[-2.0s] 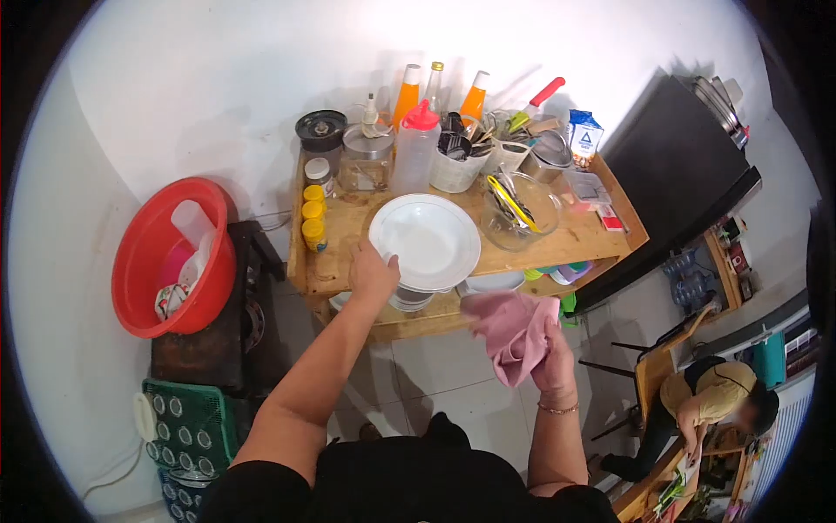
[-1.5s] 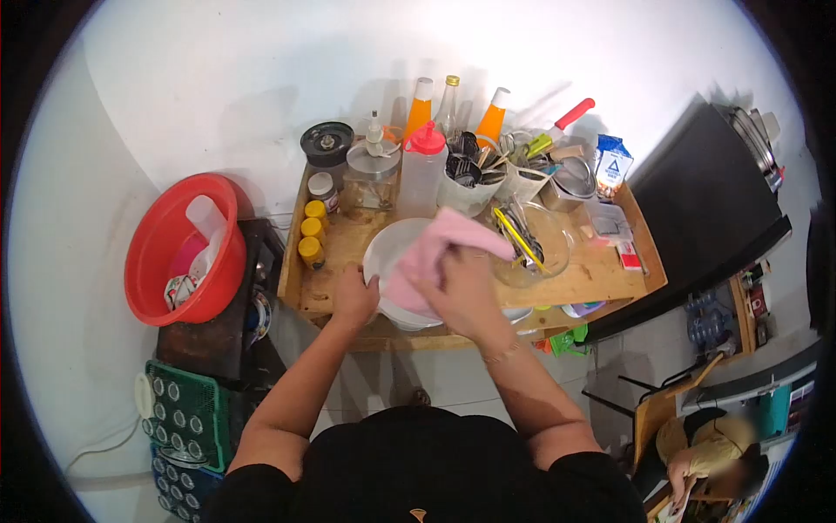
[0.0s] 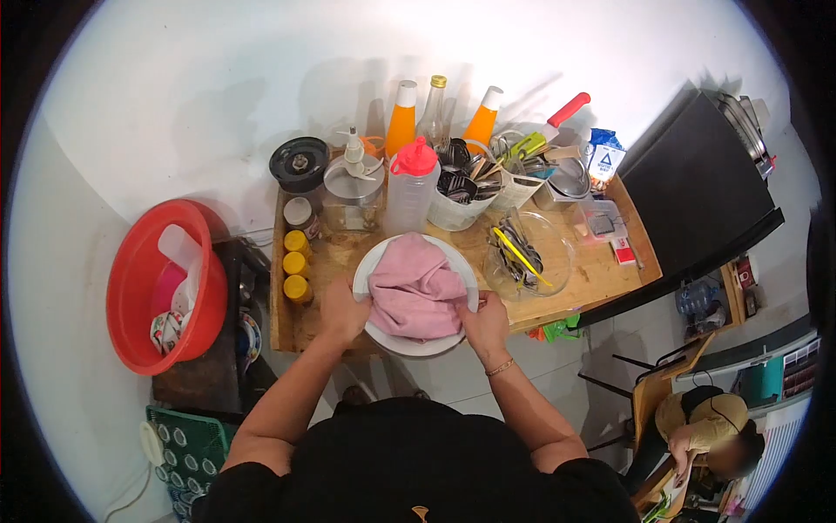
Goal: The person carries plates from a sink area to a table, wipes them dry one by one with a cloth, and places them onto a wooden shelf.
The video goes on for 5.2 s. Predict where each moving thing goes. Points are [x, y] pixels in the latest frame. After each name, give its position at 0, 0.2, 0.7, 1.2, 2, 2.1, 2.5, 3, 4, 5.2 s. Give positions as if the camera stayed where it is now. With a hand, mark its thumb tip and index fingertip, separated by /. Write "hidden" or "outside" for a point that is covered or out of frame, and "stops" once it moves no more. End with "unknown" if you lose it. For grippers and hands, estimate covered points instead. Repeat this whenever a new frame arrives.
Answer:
pink cloth: [415, 288] [416, 291] [400, 302] [407, 315] [397, 449] [360, 473] [436, 505] [504, 469] [505, 491] outside
white plate: [415, 294] [416, 299] [403, 312] [424, 350] [393, 477] [383, 473] [384, 500] [457, 518] [498, 496] [530, 510]
left hand: [368, 295]/[351, 284] [370, 295]/[353, 283] [339, 304]/[346, 289] [372, 360]/[370, 336] [331, 476]/[341, 456] [316, 475]/[325, 457] [335, 499]/[337, 480] outside/[421, 504] [453, 498]/[460, 483] [489, 510]/[506, 500]
right hand: [459, 300]/[477, 296] [463, 301]/[476, 298] [458, 326]/[478, 279] [419, 338]/[409, 322] [401, 468]/[394, 447] [366, 494]/[349, 480] outside/[427, 522] [517, 472]/[525, 462] [506, 503]/[513, 486] outside/[515, 517]

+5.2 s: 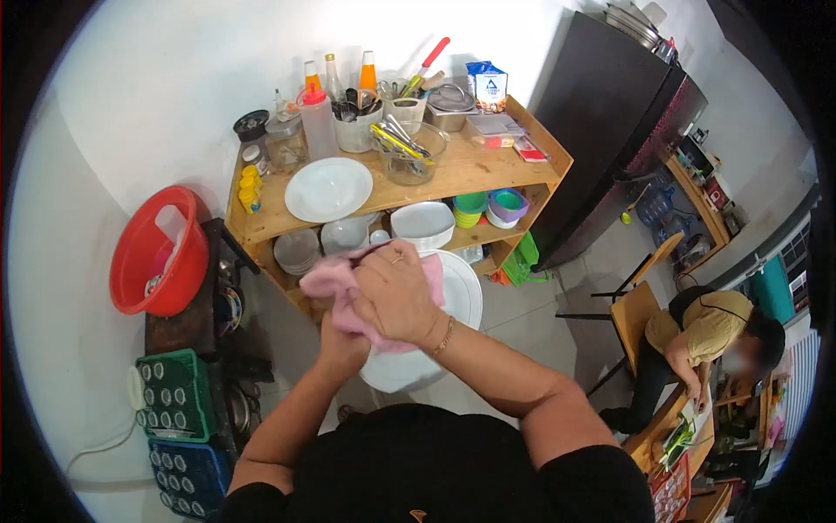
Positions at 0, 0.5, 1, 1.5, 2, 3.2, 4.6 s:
pink cloth: [353, 295] [394, 292] [417, 253] [412, 323] [379, 257] [363, 282] [306, 232]
white plate: [418, 322] [393, 338] [387, 295] [376, 270] [384, 287] [369, 297] [267, 226]
left hand: [365, 310]/[374, 288] [367, 313]/[374, 293] [356, 292]/[354, 271] [336, 269]/[337, 258] [343, 279]/[348, 270] [333, 288]/[337, 278] [233, 226]/[235, 214]
right hand: [360, 289]/[363, 275] [377, 253]/[391, 255] [412, 281]/[422, 259] [425, 323]/[438, 313] [362, 287]/[380, 276] [380, 298]/[381, 288] [306, 220]/[313, 216]

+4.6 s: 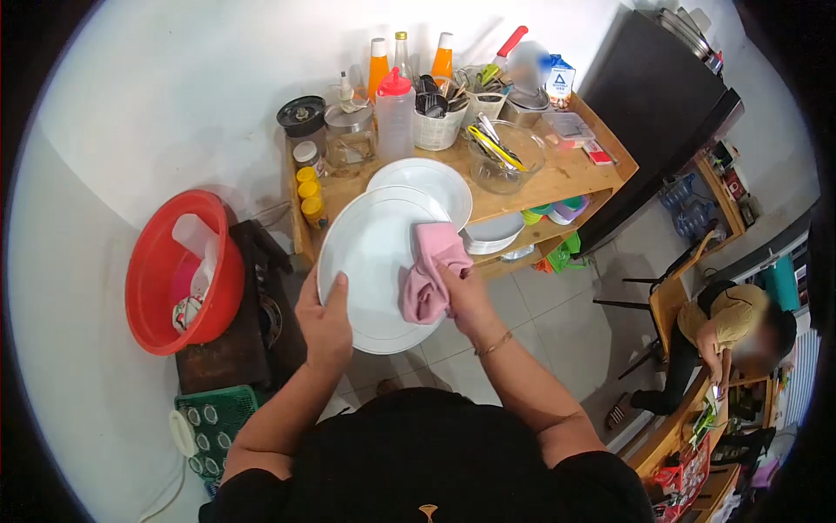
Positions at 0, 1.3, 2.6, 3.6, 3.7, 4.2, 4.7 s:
pink cloth: [434, 271] [484, 297] [483, 316] [429, 269] [434, 282] [363, 227] [437, 274]
white plate: [388, 269] [380, 207] [417, 271] [416, 254] [415, 259] [413, 262] [385, 248]
left hand: [346, 276]/[339, 256] [328, 220]/[322, 202] [351, 250]/[378, 242] [380, 225]/[392, 221] [376, 229]/[388, 225] [396, 277]/[391, 233] [358, 226]/[362, 217]
right hand: [437, 258]/[436, 248] [485, 299]/[475, 278] [493, 262]/[476, 240] [399, 312]/[415, 273] [412, 319]/[422, 279] [373, 284]/[368, 238] [448, 247]/[439, 253]

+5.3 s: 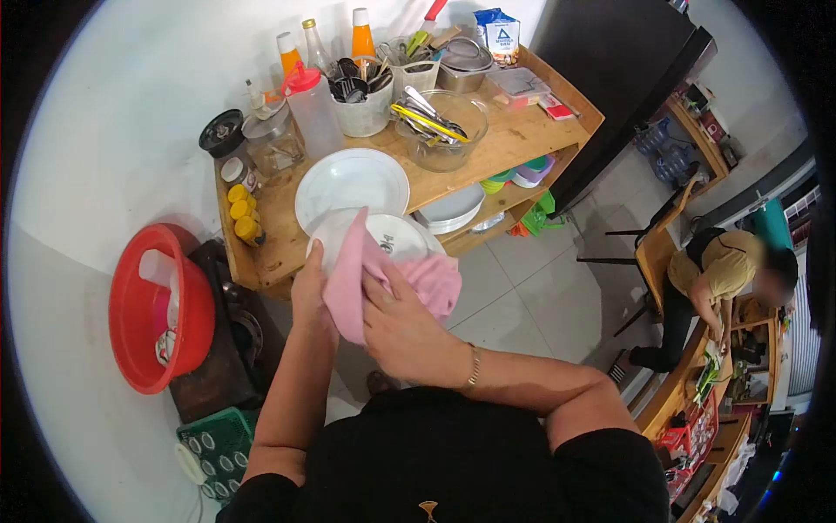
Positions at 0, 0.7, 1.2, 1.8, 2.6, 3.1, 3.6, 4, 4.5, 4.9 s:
pink cloth: [372, 277] [503, 206] [502, 243] [526, 321] [516, 357] [447, 303] [406, 247] [400, 237] stops
white plate: [376, 268] [438, 240] [477, 295] [515, 302] [476, 317] [401, 261] hidden hidden hidden hidden
left hand: [319, 235]/[344, 229] [390, 236]/[398, 223] [479, 300]/[477, 288] [524, 334]/[513, 328] [442, 323]/[419, 312] [376, 281]/[376, 276] [336, 239]/[336, 233] [333, 225]/[331, 220] stops
right hand: [367, 333]/[357, 296] [483, 226]/[500, 194] [499, 251]/[494, 207] [537, 271]/[525, 278] [514, 316]/[503, 311] [447, 261]/[439, 262] [408, 211]/[408, 209] [406, 179]/[405, 176] [398, 173]/[396, 170] [395, 174]/[392, 170]

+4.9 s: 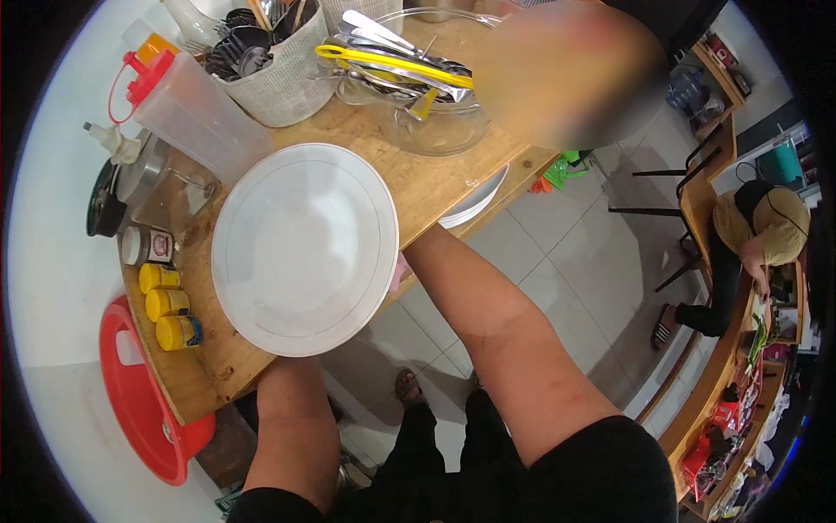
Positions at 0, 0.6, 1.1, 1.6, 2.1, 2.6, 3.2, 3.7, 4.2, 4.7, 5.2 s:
pink cloth: [398, 272] [412, 258] [452, 374] [404, 400] [426, 346] [582, 418] [503, 414] [521, 454] [522, 468] [490, 498] outside
white plate: [304, 250] [304, 250] [304, 250] [285, 244] [291, 283] [427, 415] [493, 413] [474, 419] [496, 441] [445, 408] [477, 420]
left hand: [298, 257]/[295, 246] [311, 246]/[308, 236] [384, 329]/[376, 313] [388, 392]/[384, 379] [197, 392]/[196, 379] [341, 447]/[353, 413] [406, 470]/[423, 417] [384, 477]/[403, 433] [398, 493]/[409, 451] [377, 460]/[382, 425] [419, 456]/[417, 426]
right hand: [368, 166]/[363, 159] [415, 169]/[401, 165] [430, 284]/[411, 319] [337, 274]/[343, 287] [372, 299]/[363, 281] [545, 392]/[523, 378] [496, 408]/[501, 359] [491, 439]/[489, 414] [469, 511]/[458, 501] [455, 496]/[455, 476] outside/[507, 463]

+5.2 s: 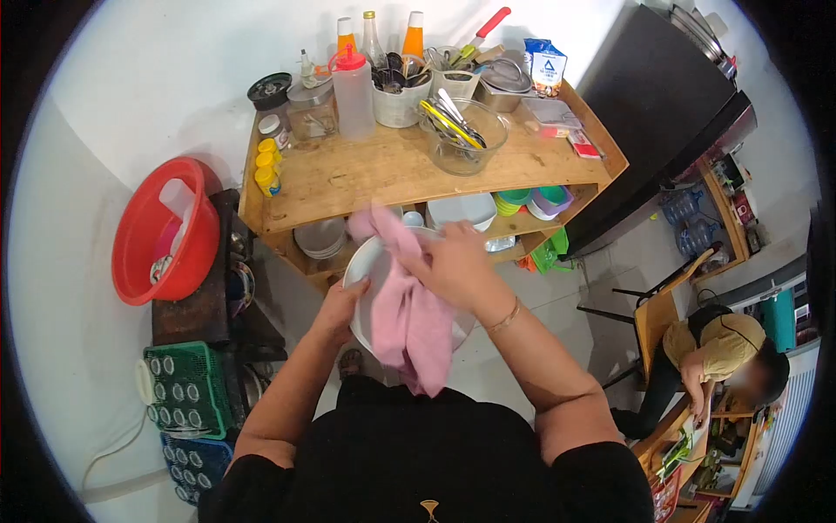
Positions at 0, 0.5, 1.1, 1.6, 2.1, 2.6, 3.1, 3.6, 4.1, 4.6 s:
pink cloth: [410, 307] [390, 306] [450, 251] [452, 303] [405, 300] [428, 288] [445, 316] [386, 304] [390, 286] [406, 284]
white plate: [406, 295] [407, 273] [430, 315] [393, 268] [414, 261] [405, 283] [409, 284] [388, 278] [378, 266] [374, 269]
left hand: [371, 278]/[376, 271] [363, 258]/[373, 255] [389, 292]/[392, 267] [356, 253]/[361, 248] [361, 239]/[380, 243] [367, 251]/[376, 259] [362, 263]/[374, 261] [357, 247]/[365, 251] [351, 231]/[360, 232] [355, 216]/[371, 229]
right hand: [405, 258]/[418, 246] [386, 318]/[383, 296] [375, 261]/[382, 247] [465, 253]/[464, 267] [403, 320]/[399, 296] [430, 328]/[423, 305] [456, 256]/[449, 265] [387, 309]/[391, 289] [374, 302]/[381, 295] [348, 254]/[354, 248]

